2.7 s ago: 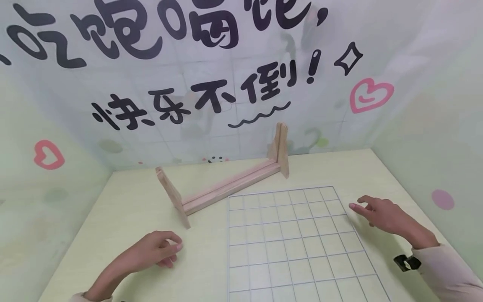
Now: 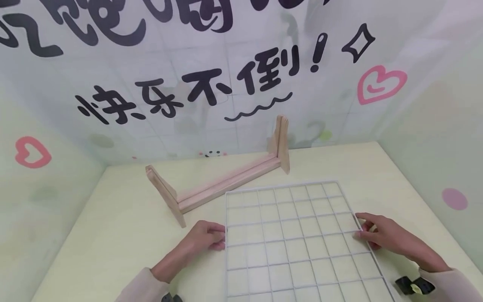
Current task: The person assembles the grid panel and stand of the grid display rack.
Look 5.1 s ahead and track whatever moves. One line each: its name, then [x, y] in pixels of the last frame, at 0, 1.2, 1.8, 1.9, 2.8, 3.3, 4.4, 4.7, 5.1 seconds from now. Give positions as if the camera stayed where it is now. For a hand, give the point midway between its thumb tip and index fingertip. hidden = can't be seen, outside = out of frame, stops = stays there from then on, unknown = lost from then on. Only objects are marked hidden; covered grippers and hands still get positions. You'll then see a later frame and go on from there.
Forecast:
white wire grid panel: [297, 247] [307, 235] [301, 222] [300, 218] [293, 206] [291, 202] [284, 191] [286, 187] [284, 181]
left hand: [218, 233] [222, 222] [213, 213] [212, 211] [206, 201] [203, 197] [196, 186] [197, 183] [194, 175]
right hand: [348, 224] [360, 208] [358, 198] [358, 195] [362, 182] [364, 177] [361, 166] [362, 162] [365, 155]

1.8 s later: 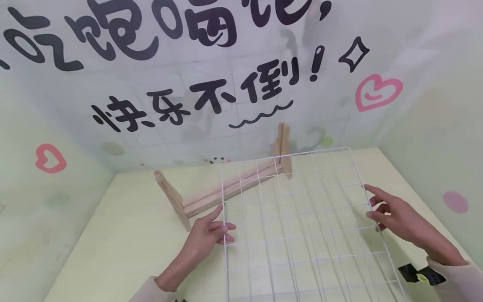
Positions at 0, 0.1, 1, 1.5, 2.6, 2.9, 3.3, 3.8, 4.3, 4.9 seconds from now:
white wire grid panel: [303, 223] [302, 219] [295, 208] [293, 204] [286, 193] [287, 189] [285, 183] [284, 181] [281, 176] [278, 174]
left hand: [218, 214] [217, 213] [212, 203] [209, 198] [203, 188] [204, 185] [201, 177] [194, 172] [189, 168] [184, 169]
right hand: [357, 200] [357, 196] [360, 183] [362, 179] [358, 168] [359, 164] [361, 158] [366, 158] [366, 155] [358, 154]

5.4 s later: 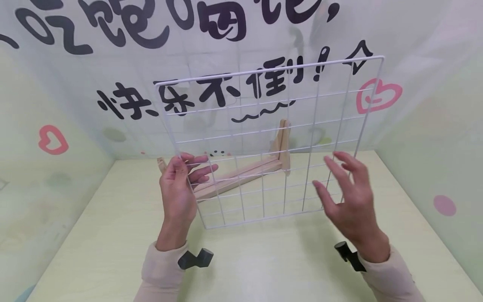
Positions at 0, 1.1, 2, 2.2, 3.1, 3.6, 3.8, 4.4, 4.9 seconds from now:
white wire grid panel: [271, 159] [277, 156] [290, 154] [291, 155] [298, 152] stops
left hand: [181, 158] [183, 163] [183, 157] [160, 157] [162, 163] [168, 170] [169, 174] [169, 174] [173, 175]
right hand: [314, 170] [261, 163] [271, 157] [272, 157] [278, 156] stops

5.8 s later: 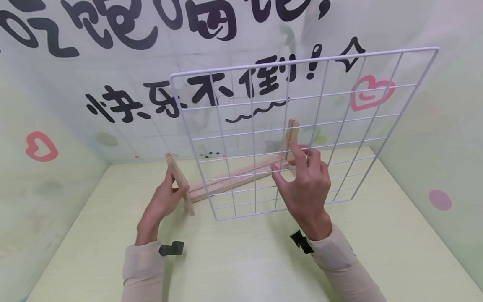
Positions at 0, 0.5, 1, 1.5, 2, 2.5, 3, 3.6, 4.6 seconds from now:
white wire grid panel: [294, 150] [293, 150] [293, 151] [293, 150] [293, 150] [294, 150] [294, 149] [294, 148] [295, 124]
wooden rack stand: [239, 178] [242, 178] [244, 179] [244, 179] [243, 179] [244, 179] [247, 180] [251, 182] [258, 189]
left hand: [174, 173] [178, 173] [180, 172] [180, 172] [179, 171] [179, 171] [183, 170] [186, 171] [191, 173]
right hand: [276, 154] [275, 154] [275, 153] [275, 153] [275, 154] [276, 153] [277, 153] [274, 153] [273, 134]

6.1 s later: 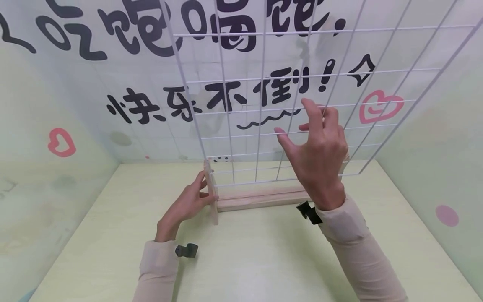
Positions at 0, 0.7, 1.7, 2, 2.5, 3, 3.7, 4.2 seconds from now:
white wire grid panel: [303, 96] [297, 88] [290, 81] [290, 79] [290, 78] [291, 75] [290, 72] [287, 72]
right hand: [284, 114] [278, 106] [272, 98] [272, 97] [272, 96] [273, 93] [271, 91] [269, 93]

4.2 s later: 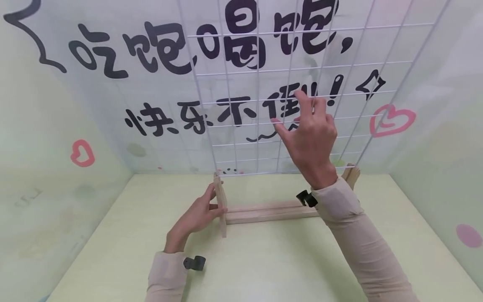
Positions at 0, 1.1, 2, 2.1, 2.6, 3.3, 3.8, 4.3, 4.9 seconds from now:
white wire grid panel: [295, 86] [295, 91] [292, 106] [292, 109] [292, 111] [291, 114] [290, 116] stops
left hand: [218, 195] [218, 194] [218, 194] [218, 194] [214, 182] [214, 155] stops
right hand: [278, 106] [276, 111] [273, 118] [274, 119] [274, 122] [274, 123] [273, 126] [281, 129] [372, 130]

